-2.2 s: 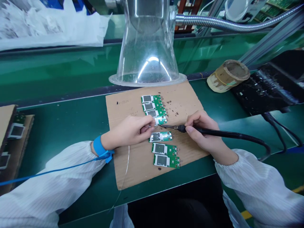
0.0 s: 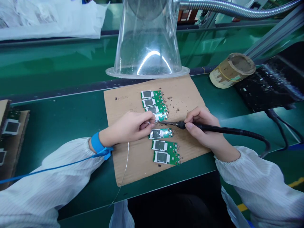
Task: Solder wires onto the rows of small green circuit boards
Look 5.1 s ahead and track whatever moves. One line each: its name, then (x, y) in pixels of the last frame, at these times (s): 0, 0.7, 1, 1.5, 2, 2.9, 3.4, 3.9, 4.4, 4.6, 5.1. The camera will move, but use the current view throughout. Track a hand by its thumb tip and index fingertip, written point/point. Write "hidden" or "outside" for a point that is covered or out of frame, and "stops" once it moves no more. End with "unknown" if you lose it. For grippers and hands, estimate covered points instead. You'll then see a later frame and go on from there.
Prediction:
black soldering iron: (199, 127) (202, 127) (202, 127) (204, 125) (206, 124) (205, 125) (204, 125) stops
right hand: (184, 123)/(187, 124) (187, 123)/(190, 124) (187, 123)/(190, 124) (190, 120)/(193, 122) (190, 119)/(194, 120) (189, 119)/(193, 122) stops

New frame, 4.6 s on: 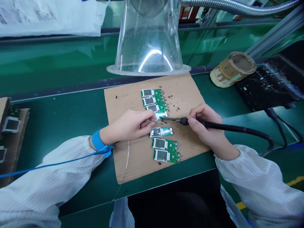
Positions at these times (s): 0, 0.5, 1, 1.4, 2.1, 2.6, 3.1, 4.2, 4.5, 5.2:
black soldering iron: (202, 124) (203, 123) (202, 123) (201, 124) (206, 123) (205, 123) (209, 122) (216, 121) (217, 130) (205, 132)
left hand: (153, 124)/(151, 125) (153, 124)/(151, 125) (153, 124)/(151, 125) (153, 124)/(150, 125) (152, 124)/(151, 125) (152, 124)/(151, 126) (152, 124)/(150, 126) (151, 119)/(150, 119) (149, 122)/(146, 123) (149, 121)/(148, 122)
right hand: (187, 118)/(190, 121) (188, 118)/(192, 121) (187, 118)/(190, 121) (186, 118)/(189, 121) (191, 116)/(194, 120) (191, 117)/(194, 120) (196, 114)/(197, 118) (205, 112)/(205, 115) (205, 121)/(206, 121) (192, 123)/(193, 127)

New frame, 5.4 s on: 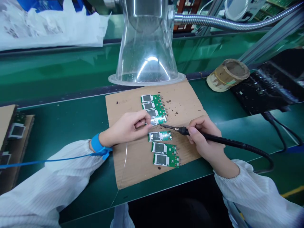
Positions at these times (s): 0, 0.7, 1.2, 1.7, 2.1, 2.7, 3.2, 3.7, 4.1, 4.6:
black soldering iron: (201, 135) (203, 136) (201, 131) (205, 131) (203, 137) (198, 137) (197, 137) (203, 136) (214, 129) (276, 85)
thin silver solder wire: (127, 148) (128, 147) (128, 148) (127, 147) (127, 147) (128, 147) (128, 147) (128, 147) (132, 144) (129, 138)
small green circuit board with screen: (157, 120) (157, 120) (157, 120) (157, 120) (157, 120) (157, 120) (157, 120) (157, 120) (157, 120) (159, 129)
left hand: (149, 125)/(147, 126) (150, 127)/(148, 128) (149, 126)/(147, 127) (150, 125)/(147, 127) (150, 125)/(148, 127) (151, 125)/(148, 128) (150, 127)/(148, 128) (150, 127)/(149, 128) (147, 116)/(146, 117) (153, 110)/(150, 111)
right hand: (188, 126)/(189, 131) (190, 130)/(191, 128) (187, 128)/(189, 122) (191, 125)/(197, 127) (186, 133)/(192, 132) (183, 132)/(187, 131) (183, 131)/(186, 131) (187, 131)/(192, 131) (201, 123)/(203, 125) (263, 84)/(269, 78)

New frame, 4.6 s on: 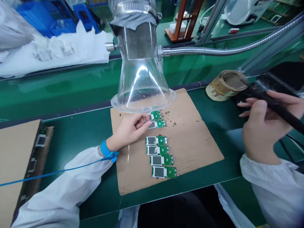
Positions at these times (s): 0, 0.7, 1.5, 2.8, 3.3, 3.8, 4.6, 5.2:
black soldering iron: (268, 101) (194, 141) (191, 140) (195, 140) (192, 139) (192, 140) (198, 139) (249, 104)
left hand: (150, 122)/(148, 124) (148, 129)/(146, 131) (149, 129)/(147, 130) (151, 129)/(151, 130) (149, 129)/(147, 130) (149, 129)/(146, 131) (148, 123)/(148, 125) (148, 120)/(148, 121)
right hand: (255, 100)/(261, 94) (179, 136)/(184, 135) (178, 136)/(182, 136) (181, 136)/(185, 135) (178, 134)/(182, 135) (178, 134)/(182, 135) (184, 133)/(188, 134) (244, 93)/(249, 89)

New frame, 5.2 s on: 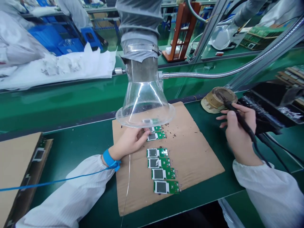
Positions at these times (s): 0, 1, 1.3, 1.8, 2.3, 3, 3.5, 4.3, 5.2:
black soldering iron: (239, 118) (191, 135) (189, 137) stops
left hand: (148, 133)/(148, 133) (147, 133)/(144, 137) (147, 135)/(145, 138) (148, 134)/(146, 137) (147, 133)/(145, 138) (147, 133)/(142, 139) (148, 133)/(145, 138) (144, 133)/(142, 138) (144, 134)/(140, 139)
right hand: (233, 108)/(237, 104) (178, 133)/(182, 131) (175, 136)/(178, 134) stops

